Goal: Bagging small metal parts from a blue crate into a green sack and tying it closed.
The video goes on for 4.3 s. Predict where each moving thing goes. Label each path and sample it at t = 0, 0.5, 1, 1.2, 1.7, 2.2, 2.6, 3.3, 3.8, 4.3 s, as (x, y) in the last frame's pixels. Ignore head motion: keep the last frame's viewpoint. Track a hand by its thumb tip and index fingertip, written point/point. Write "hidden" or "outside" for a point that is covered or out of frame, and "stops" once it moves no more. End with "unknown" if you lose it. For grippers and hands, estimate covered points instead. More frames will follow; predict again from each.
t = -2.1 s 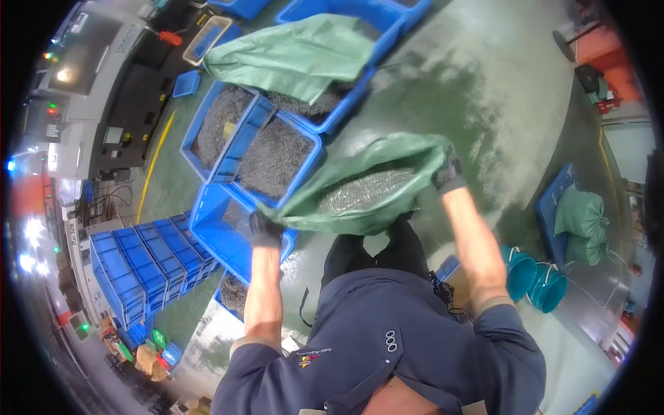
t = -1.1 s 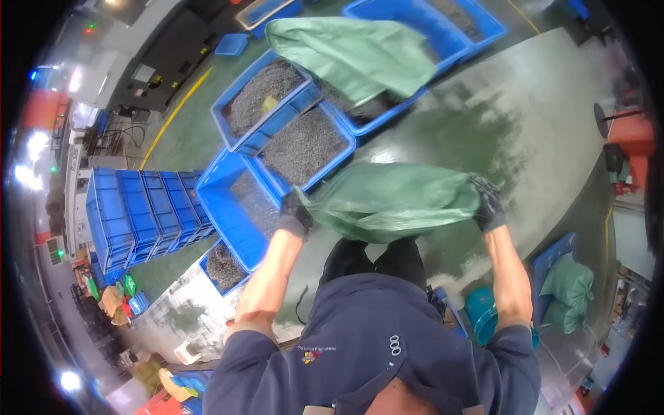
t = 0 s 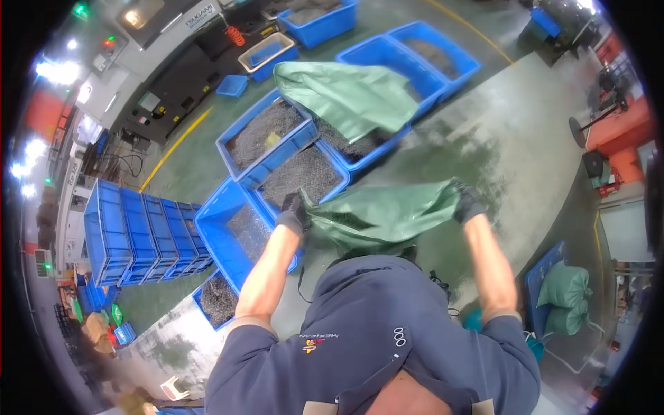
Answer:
green woven sack of metal parts: (382, 216) (378, 214) (381, 214) (360, 220) (366, 219) (385, 215) (381, 203) (379, 204) (371, 209) (367, 223)
left hand: (300, 191)/(304, 189) (301, 201)/(306, 198) (295, 193)/(306, 193) (271, 220)/(280, 221) (277, 224)/(270, 225) (347, 188)/(339, 171) (422, 218)/(427, 210) (376, 210)/(376, 206) (360, 251)/(360, 254) (323, 280)/(324, 281)
right hand: (455, 181)/(443, 182) (447, 206)/(444, 195) (460, 210)/(460, 206) (446, 216)/(447, 217) (457, 214)/(454, 206) (451, 200)/(446, 192) (438, 230)/(432, 227) (402, 200)/(396, 201) (351, 218)/(349, 202) (348, 230)/(347, 223)

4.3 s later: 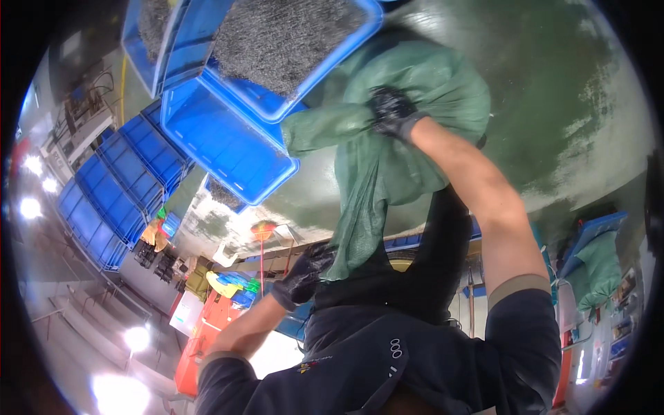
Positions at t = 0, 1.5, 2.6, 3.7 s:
green woven sack of metal parts: (410, 119) (421, 106) (421, 109) (432, 114)
left hand: (326, 257)/(331, 243) (367, 125)/(376, 105) (374, 184)/(363, 170) (377, 140)/(370, 124)
right hand: (375, 123)/(372, 106) (406, 88)/(393, 82) (418, 134)/(410, 102) (428, 136)/(407, 123)

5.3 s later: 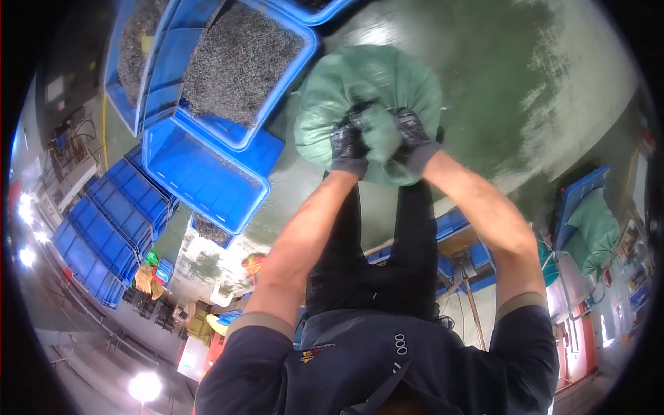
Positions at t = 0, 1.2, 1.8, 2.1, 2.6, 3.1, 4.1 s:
green woven sack of metal parts: (368, 112) (389, 109) (389, 105) (387, 105) (389, 107) (390, 109) (374, 105)
left hand: (372, 129)/(368, 108) (340, 81)/(345, 78) (378, 143)/(382, 126) (378, 112)/(381, 113) (411, 110)/(423, 93) (357, 120)/(374, 89) (371, 109)/(387, 100)
right hand: (381, 138)/(379, 125) (413, 129)/(419, 110) (361, 129)/(354, 100) (375, 125)/(368, 109) (353, 122)/(346, 111) (365, 126)/(353, 115) (393, 119)/(377, 115)

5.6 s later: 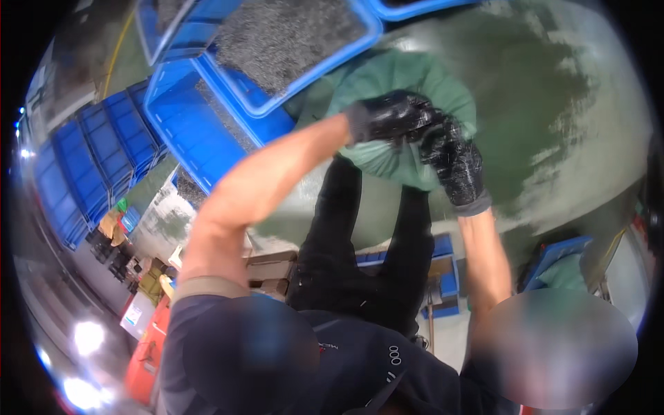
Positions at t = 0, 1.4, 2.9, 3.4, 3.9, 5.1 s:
green woven sack of metal parts: (403, 116) (401, 129) (502, 230) (534, 218) (560, 225) (588, 329)
left hand: (424, 122)/(434, 122) (274, 184)/(282, 180) unknown
right hand: (448, 143)/(440, 134) (413, 177)/(421, 166) (515, 273)/(515, 267) (539, 248)/(530, 247) (564, 257)/(566, 248) (595, 374)/(599, 372)

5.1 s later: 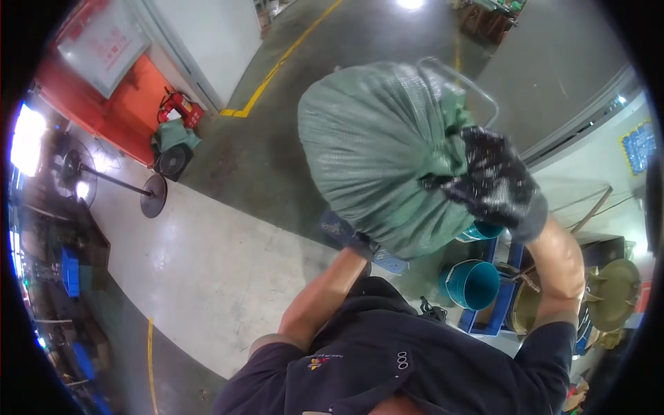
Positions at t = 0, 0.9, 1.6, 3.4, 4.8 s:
green woven sack of metal parts: (384, 158) (408, 173) (387, 176) stops
left hand: (382, 222)/(388, 205) (353, 198)/(356, 194) (312, 197)/(311, 212) (455, 377)/(451, 380) (470, 397)/(466, 396)
right hand: (449, 197)/(428, 180) (402, 231)/(408, 227) (395, 315)/(377, 323) (330, 407)/(329, 404) outside

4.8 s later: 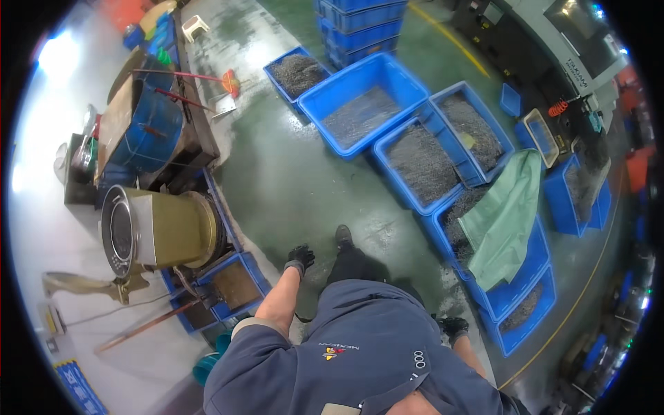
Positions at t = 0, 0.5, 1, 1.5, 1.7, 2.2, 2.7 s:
left hand: (305, 243)/(310, 243) (299, 210)/(306, 213) (293, 171)/(298, 173) (280, 136)/(286, 140) (280, 118)/(285, 122) (315, 112)/(314, 115) (351, 130)/(353, 136)
right hand: (442, 325)/(442, 323) (437, 313)/(441, 310) (452, 220)/(450, 222) (422, 230)/(415, 238) (410, 224)/(397, 232) (360, 278)/(353, 280) (338, 306)/(337, 300)

